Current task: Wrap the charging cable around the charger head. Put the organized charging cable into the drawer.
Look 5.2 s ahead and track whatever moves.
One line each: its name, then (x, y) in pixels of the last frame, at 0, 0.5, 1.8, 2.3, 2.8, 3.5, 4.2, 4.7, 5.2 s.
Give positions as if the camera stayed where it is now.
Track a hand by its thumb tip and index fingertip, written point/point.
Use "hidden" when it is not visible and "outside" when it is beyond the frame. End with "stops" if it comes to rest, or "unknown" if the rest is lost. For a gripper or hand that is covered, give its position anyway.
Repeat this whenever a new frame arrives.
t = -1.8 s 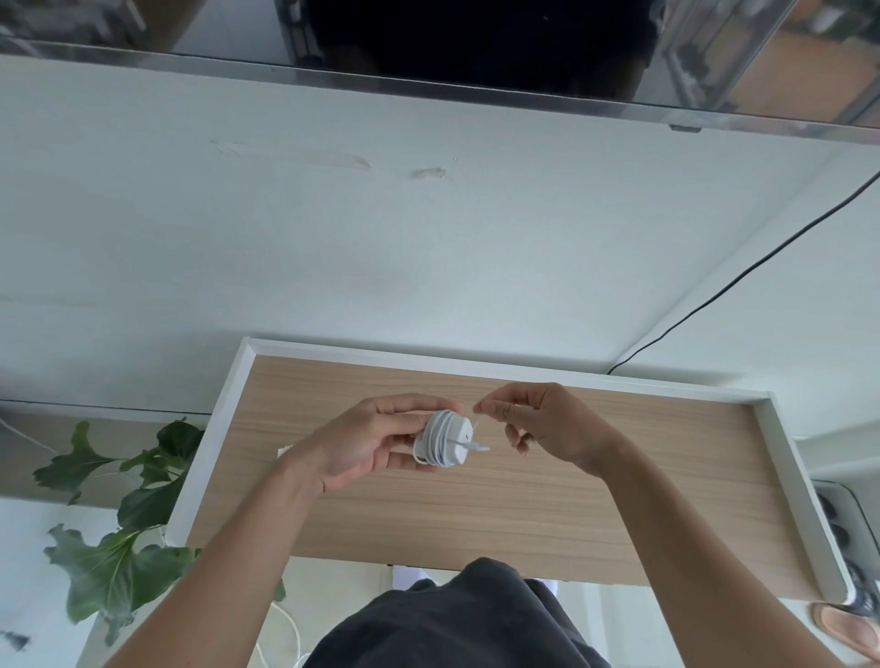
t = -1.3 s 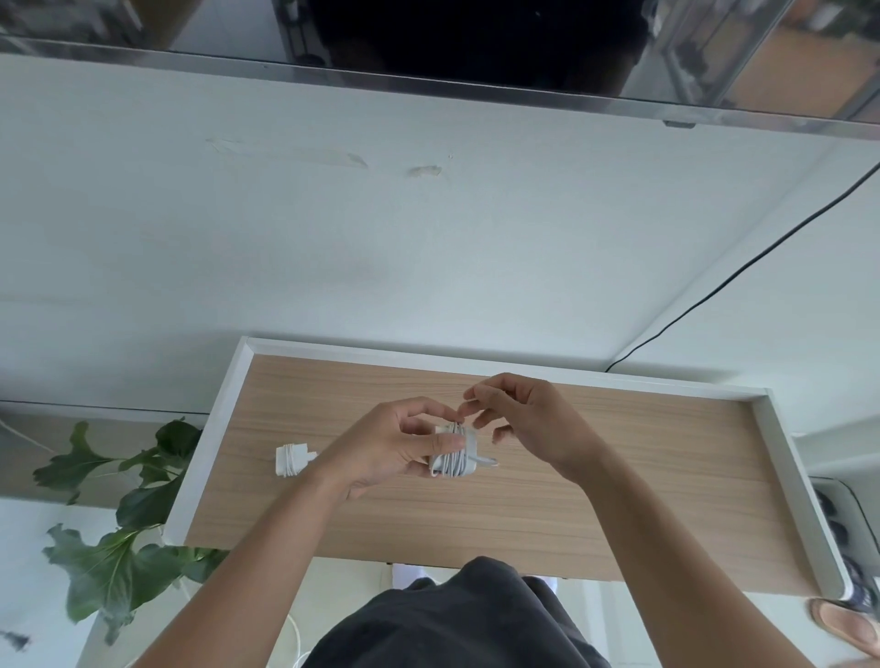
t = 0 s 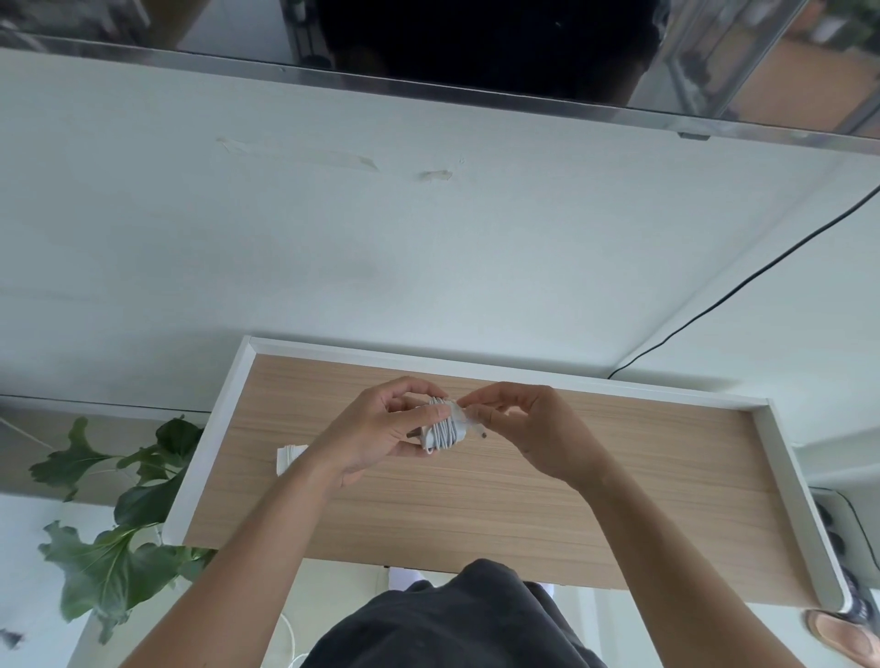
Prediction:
white charger with wrapped cable: (443, 428) (438, 403) (435, 402) (403, 443) (387, 446) stops
left hand: (448, 409)/(448, 399) (441, 385)/(436, 377) (431, 393)/(425, 377) (381, 435)/(394, 427) (371, 462)/(387, 429) (382, 502)/(390, 478) (398, 587)/(405, 579) (415, 589)/(419, 590) (404, 610)/(398, 573)
right hand: (473, 409)/(466, 408) (467, 395)/(471, 372) (466, 393)/(467, 392) (420, 440)/(412, 432) (402, 451)/(388, 447) (464, 486)/(457, 477) (571, 605)/(562, 595) (589, 599)/(606, 590) (582, 626)/(609, 608)

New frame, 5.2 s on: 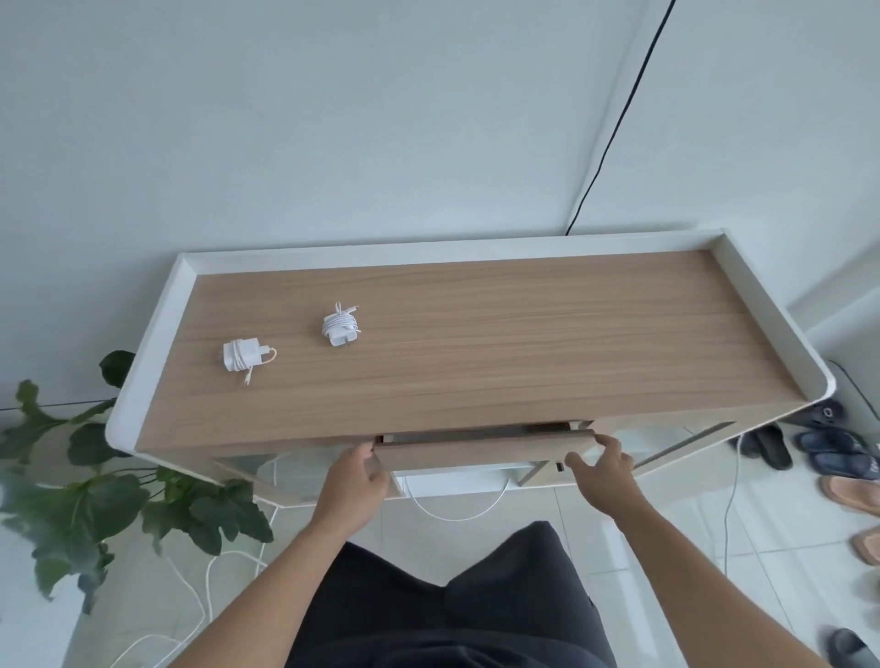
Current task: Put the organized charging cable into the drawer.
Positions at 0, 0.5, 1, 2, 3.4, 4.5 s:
white charger with wrapped cable: (340, 328) (340, 328) (340, 328) (340, 328) (412, 386) (512, 467)
white charger with wrapped cable: (242, 354) (242, 354) (242, 354) (242, 354) (326, 394) (438, 469)
white drawer with wooden front: (484, 449) (483, 463) (486, 494) stops
left hand: (377, 471)/(370, 444) (408, 486)/(413, 469) (429, 529)/(416, 540) (255, 374)/(248, 360) (337, 403)/(317, 375) (444, 479)/(432, 456)
right hand: (568, 459)/(596, 443) (514, 482)/(510, 452) (506, 513)/(513, 536) (395, 378)/(406, 365) (396, 401)/(404, 366) (508, 478)/(509, 446)

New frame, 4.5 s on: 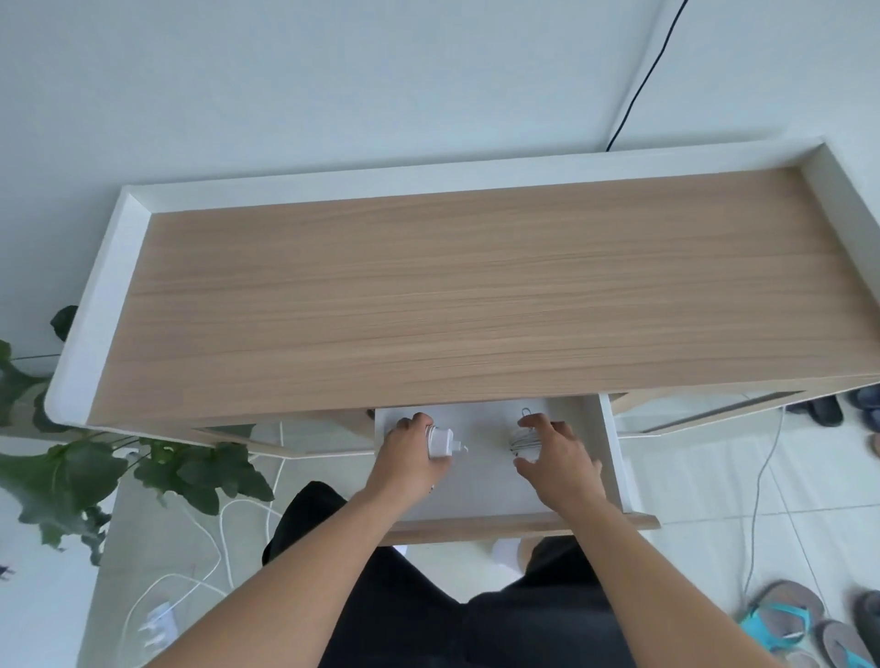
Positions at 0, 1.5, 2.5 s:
white charger with wrapped cable: (439, 442) (426, 458) hidden
white drawer with wooden front: (498, 482) (478, 484) (456, 417)
left hand: (445, 456)/(432, 428) (415, 525)/(383, 407) (406, 395)/(372, 344)
right hand: (521, 455)/(523, 418) (514, 519)/(538, 405) (506, 399)/(527, 338)

